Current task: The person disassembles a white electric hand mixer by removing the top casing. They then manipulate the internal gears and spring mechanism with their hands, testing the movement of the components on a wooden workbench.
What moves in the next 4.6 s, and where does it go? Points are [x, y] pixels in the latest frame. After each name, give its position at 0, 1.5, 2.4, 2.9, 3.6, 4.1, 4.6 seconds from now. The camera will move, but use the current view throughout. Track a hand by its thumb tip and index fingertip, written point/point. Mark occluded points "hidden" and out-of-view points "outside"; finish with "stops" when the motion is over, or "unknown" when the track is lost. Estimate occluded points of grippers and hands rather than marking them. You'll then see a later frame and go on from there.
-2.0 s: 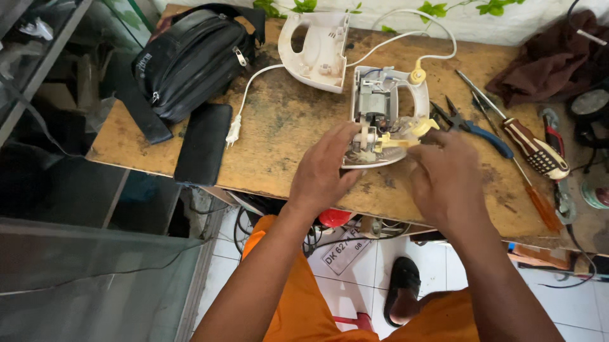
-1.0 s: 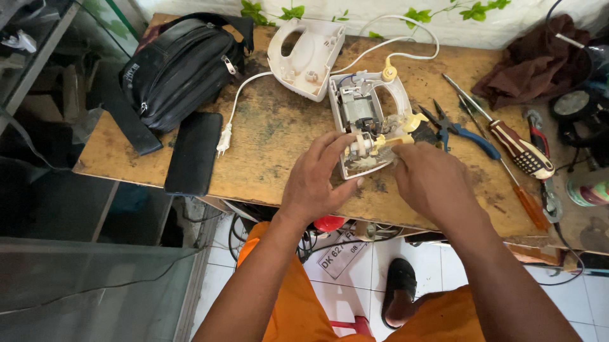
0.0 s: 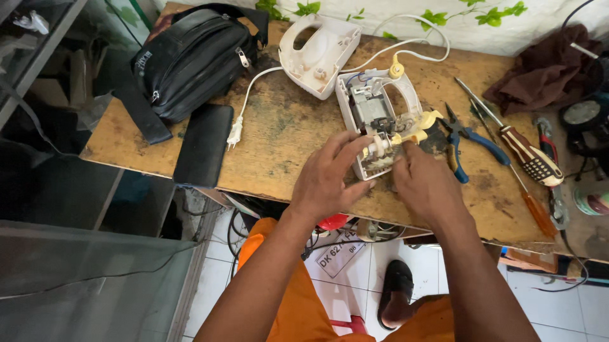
white hand mixer body with exposed motor: [378, 119] [382, 120] [383, 120] [390, 119] [395, 118] [390, 118] [388, 119]
left hand: [371, 185]/[370, 141] [371, 184]/[371, 140] [373, 184]/[370, 139] [375, 181]/[371, 136] [381, 176]/[375, 132] [377, 179]/[372, 134] [375, 179]/[372, 136]
right hand: [399, 156]/[402, 146] [408, 154]/[410, 154] [420, 154]/[426, 151] [417, 151]/[416, 151] [411, 150]/[412, 149] [409, 151]/[414, 147] [411, 150]/[425, 143]

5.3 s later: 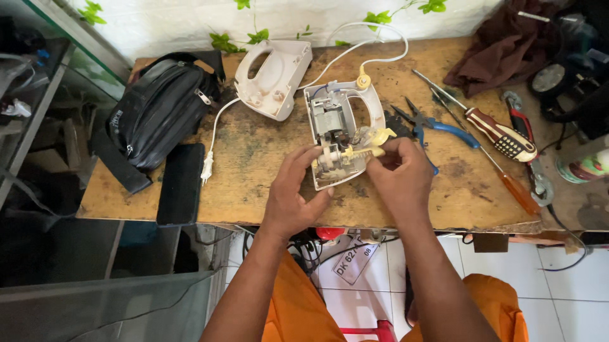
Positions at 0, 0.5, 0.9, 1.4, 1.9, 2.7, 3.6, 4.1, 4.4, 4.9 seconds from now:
white hand mixer body with exposed motor: [344, 131] [354, 127] [357, 129] [362, 131] stops
yellow plastic ejector lever: [363, 152] [360, 158] [353, 161] [348, 164] [347, 163] [347, 167] stops
left hand: [333, 189]/[319, 150] [352, 160]/[320, 144] [347, 165]/[319, 144] [341, 166]/[317, 142] [332, 162]/[315, 134] [324, 152]/[320, 135] [317, 151]/[317, 132] [316, 155]/[319, 138] [315, 152]/[316, 137] [337, 164]/[321, 138]
right hand: [371, 161]/[384, 152] [363, 171]/[377, 163] [370, 173]/[370, 162] [378, 181]/[375, 159] [362, 187]/[361, 168] [359, 182]/[363, 175] [360, 178]/[370, 178] [358, 180]/[363, 178] stops

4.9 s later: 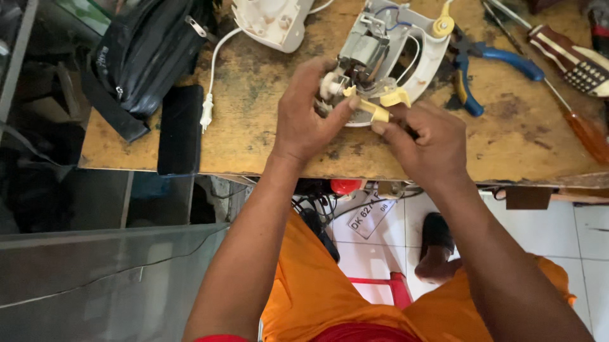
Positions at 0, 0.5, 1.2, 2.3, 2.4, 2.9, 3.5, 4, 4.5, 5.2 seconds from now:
left hand: [354, 98]/[336, 64] [355, 100]/[337, 66] [351, 91]/[340, 63] [352, 95]/[336, 59] [351, 93]/[336, 56] [351, 97]/[339, 60] [339, 93]/[341, 62] stops
right hand: [376, 123]/[381, 117] [404, 111]/[388, 107] [413, 105]/[401, 104] [387, 122]/[396, 116] [391, 119]/[398, 116] [389, 118]/[395, 111] [389, 121]/[395, 110] [387, 119]/[395, 116] stops

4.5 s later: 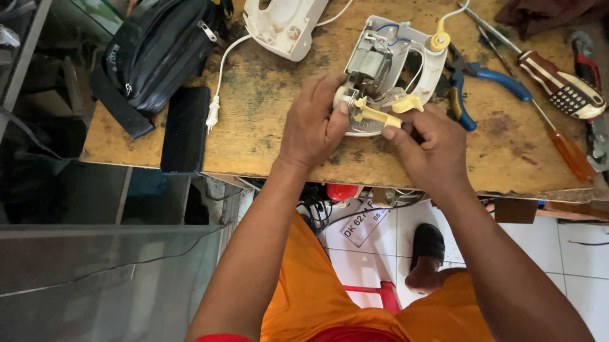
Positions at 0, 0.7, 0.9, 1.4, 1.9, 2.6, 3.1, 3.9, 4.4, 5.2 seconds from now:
white hand mixer body with exposed motor: [391, 75] [390, 77] [391, 78] [390, 78] [390, 78] [385, 77] [374, 76] [379, 77] stops
left hand: [345, 104]/[345, 74] [344, 106]/[346, 75] [346, 108]/[345, 76] [345, 109]/[347, 76] [347, 110]/[349, 79] [345, 110]/[346, 78] [342, 110]/[338, 80] [345, 109]/[342, 78] [352, 126]/[336, 62] [359, 135]/[337, 65]
right hand: [384, 128]/[393, 126] [384, 129]/[393, 130] [383, 131]/[392, 132] [376, 133]/[380, 117] [376, 129]/[382, 118] [380, 143]/[388, 143] [400, 139]/[408, 123] [393, 134]/[398, 121] [386, 131]/[390, 117] [408, 134]/[391, 121]

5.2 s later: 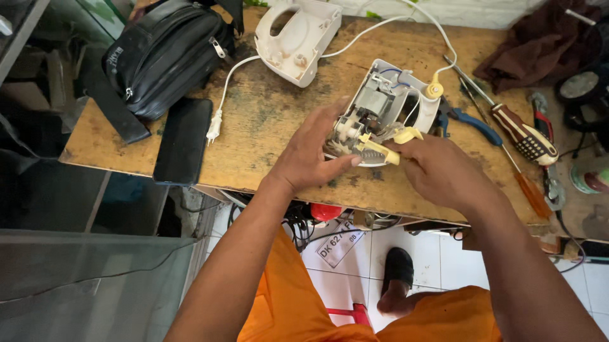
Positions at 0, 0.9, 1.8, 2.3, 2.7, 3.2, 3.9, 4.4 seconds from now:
yellow plastic ejector lever: [379, 148] [373, 149] [373, 153] [373, 155] [378, 155] [374, 154] [373, 159] [374, 164]
left hand: [362, 163]/[348, 98] [358, 157]/[357, 110] [358, 160]/[350, 104] [356, 160]/[350, 104] [355, 158]/[353, 112] [348, 159]/[352, 111] [351, 157]/[356, 105] [350, 156]/[356, 105]
right hand: [404, 166]/[388, 152] [385, 168]/[383, 153] [379, 158]/[370, 156] [382, 161]/[378, 153] [392, 162]/[397, 164] [374, 160]/[377, 158] [377, 159]/[392, 161] [380, 161]/[404, 162]

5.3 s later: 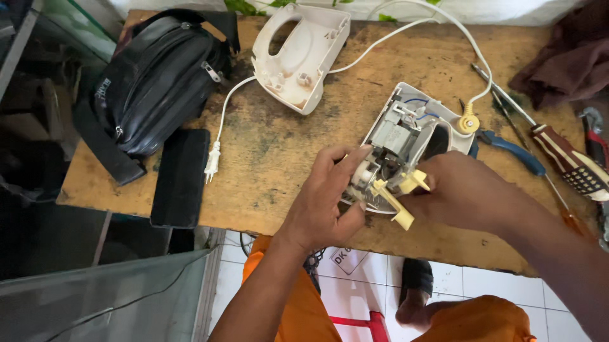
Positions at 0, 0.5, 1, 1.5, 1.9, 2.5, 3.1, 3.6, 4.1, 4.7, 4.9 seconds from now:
white hand mixer body with exposed motor: [408, 148] [409, 151] [407, 150] [402, 154] [392, 152] [393, 151] [395, 157] [403, 159] [405, 163] [407, 170] [407, 170]
yellow plastic ejector lever: [393, 203] [388, 206] [394, 204] [392, 202] [381, 188] [385, 185] [419, 193] [467, 195] [454, 216] [426, 259] [418, 266]
left hand: [358, 202]/[365, 149] [358, 202]/[363, 151] [361, 202]/[367, 153] [360, 203]/[364, 160] [356, 203]/[364, 159] [356, 203]/[362, 161] [353, 204]/[362, 159] [356, 203]/[365, 158] [363, 208]/[367, 157] [421, 269]/[410, 244] [414, 275]/[404, 267]
right hand: [399, 199]/[403, 198] [403, 210]/[402, 206] [404, 211]/[414, 226] [404, 217]/[408, 209] [384, 192]/[387, 180] [384, 191]/[395, 184] [426, 178]/[431, 170] [491, 187]/[498, 183] [455, 230]/[462, 204] [414, 272]/[429, 242] [426, 279]/[450, 240]

